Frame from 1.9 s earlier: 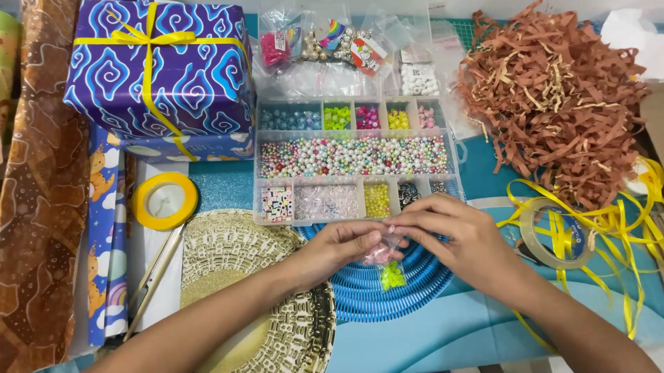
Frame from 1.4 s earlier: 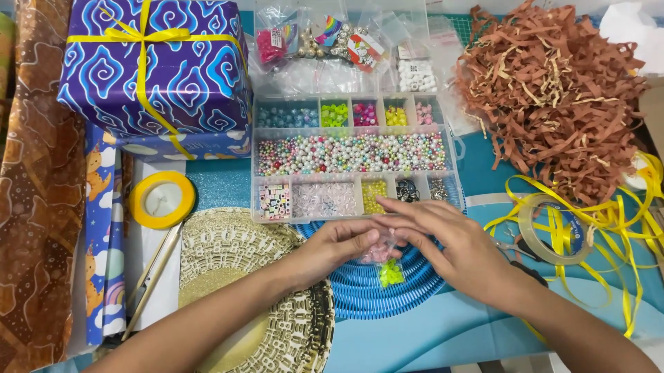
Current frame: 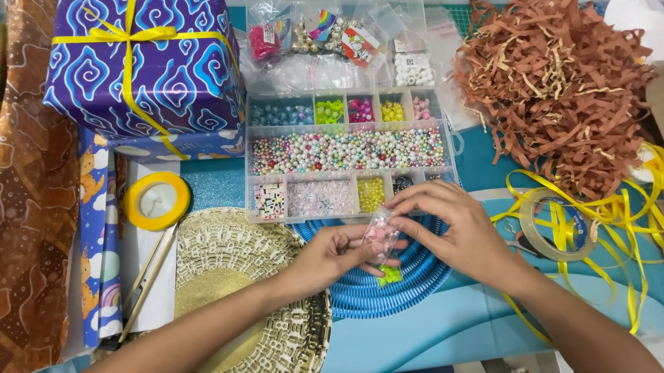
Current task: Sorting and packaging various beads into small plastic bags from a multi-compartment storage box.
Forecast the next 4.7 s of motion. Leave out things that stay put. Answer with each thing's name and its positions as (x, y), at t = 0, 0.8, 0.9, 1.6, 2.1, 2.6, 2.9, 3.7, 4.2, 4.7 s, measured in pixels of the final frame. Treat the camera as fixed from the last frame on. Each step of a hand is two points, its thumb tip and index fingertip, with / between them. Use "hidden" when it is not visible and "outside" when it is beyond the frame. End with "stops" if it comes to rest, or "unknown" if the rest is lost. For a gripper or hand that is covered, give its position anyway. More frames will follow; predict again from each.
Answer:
small clear bag of pink beads: (380, 234) (382, 244) (381, 242) (386, 251) (379, 254) (362, 263) stops
left hand: (382, 251)/(402, 231) (382, 255)/(397, 241) (381, 249)/(397, 242) (390, 263)/(406, 248) (350, 238)/(361, 235) (325, 214)/(337, 204) (321, 198)/(333, 192) outside (378, 67)/(337, 60) (407, 38)/(394, 39)
right hand: (395, 224)/(390, 221) (391, 236)/(386, 227) (393, 235)/(385, 226) (390, 237)/(384, 213) (385, 249)/(377, 224) (380, 253)/(377, 227) (369, 266)/(377, 255) outside/(360, 362) (380, 348)/(377, 338) (370, 355)/(372, 345)

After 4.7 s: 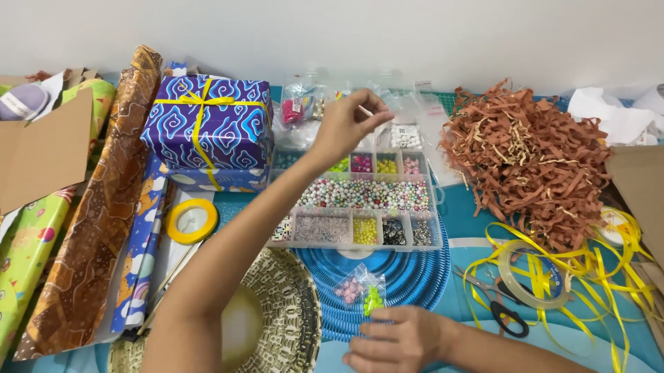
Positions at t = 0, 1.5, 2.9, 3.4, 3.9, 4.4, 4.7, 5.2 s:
small clear zip bag for white pearl beads: (386, 112) (347, 275) (349, 285) (349, 282) (346, 277) stops
left hand: (393, 116)/(384, 117) (354, 277)/(354, 275) (355, 274)/(371, 299) (356, 276)/(377, 281) (349, 268)/(370, 267) (349, 265)/(368, 263) (350, 264)/(372, 263) (347, 256)/(370, 259)
right hand: (349, 366)/(352, 358) (356, 274)/(353, 260) (356, 288)/(347, 302) (356, 288)/(347, 293) (361, 274)/(355, 275) (364, 268)/(362, 267) (412, 197)/(406, 190) (380, 200)/(376, 184)

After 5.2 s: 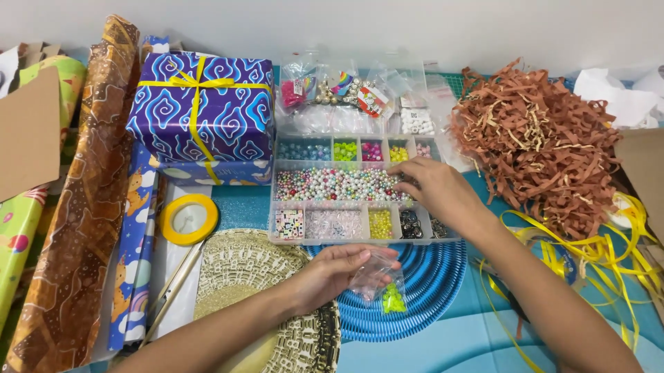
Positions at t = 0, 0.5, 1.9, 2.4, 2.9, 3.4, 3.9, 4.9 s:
white pearl bead: hidden (398, 180) (385, 251) hidden hidden hidden hidden hidden
white pearl bead: hidden hidden hidden hidden hidden (404, 199) (394, 246) hidden
right hand: (395, 190)/(389, 173) (397, 187)/(398, 177) (397, 251)/(389, 211) (430, 192)/(421, 185) (382, 189)/(378, 174) (408, 205)/(404, 197) (397, 249)/(389, 241) (391, 252)/(371, 239)

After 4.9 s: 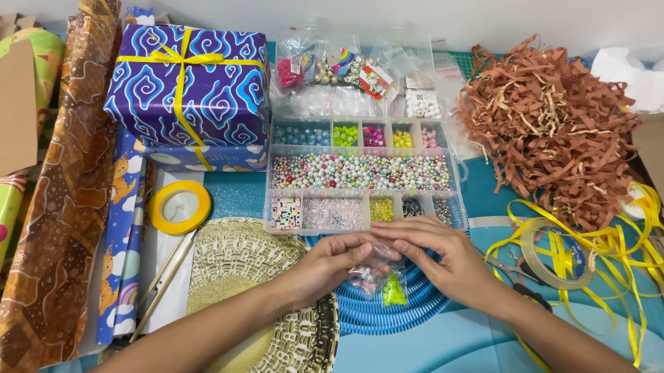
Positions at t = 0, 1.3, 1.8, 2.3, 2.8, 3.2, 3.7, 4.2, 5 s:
pinch of white pearl beads: hidden hidden (408, 190) (402, 240) (395, 241) (398, 239) (390, 246) hidden hidden
right hand: (394, 246)/(374, 232) (361, 175)/(359, 170) (408, 199)/(402, 190) (401, 243)/(394, 233) (398, 246)/(386, 236) (399, 246)/(383, 231) (397, 249)/(376, 231) (378, 176)/(365, 173) (340, 174)/(335, 172)

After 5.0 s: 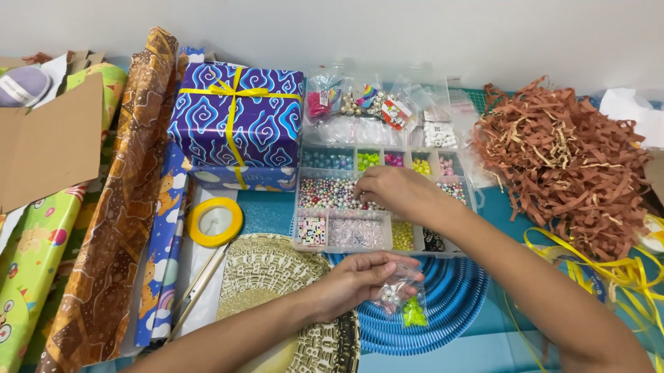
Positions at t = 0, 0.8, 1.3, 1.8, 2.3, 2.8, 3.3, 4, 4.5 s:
white pearl bead: hidden hidden hidden (414, 190) (429, 256) (422, 263) (427, 256) (425, 256) (421, 258)
right hand: (362, 199)/(357, 196) (392, 193)/(387, 190) (395, 207)/(388, 199) (412, 196)/(405, 192) (425, 262)/(418, 252) (420, 267)/(413, 256) (423, 263)/(413, 248) (423, 262)/(407, 248) (418, 265)/(400, 253)

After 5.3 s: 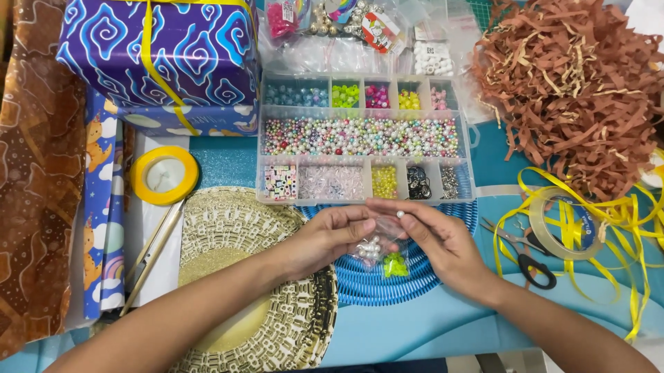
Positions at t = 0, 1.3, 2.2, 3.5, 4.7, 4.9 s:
right hand: (405, 217)/(375, 203) outside outside (397, 218)/(384, 217) (368, 142)/(361, 137) (378, 135)/(369, 122)

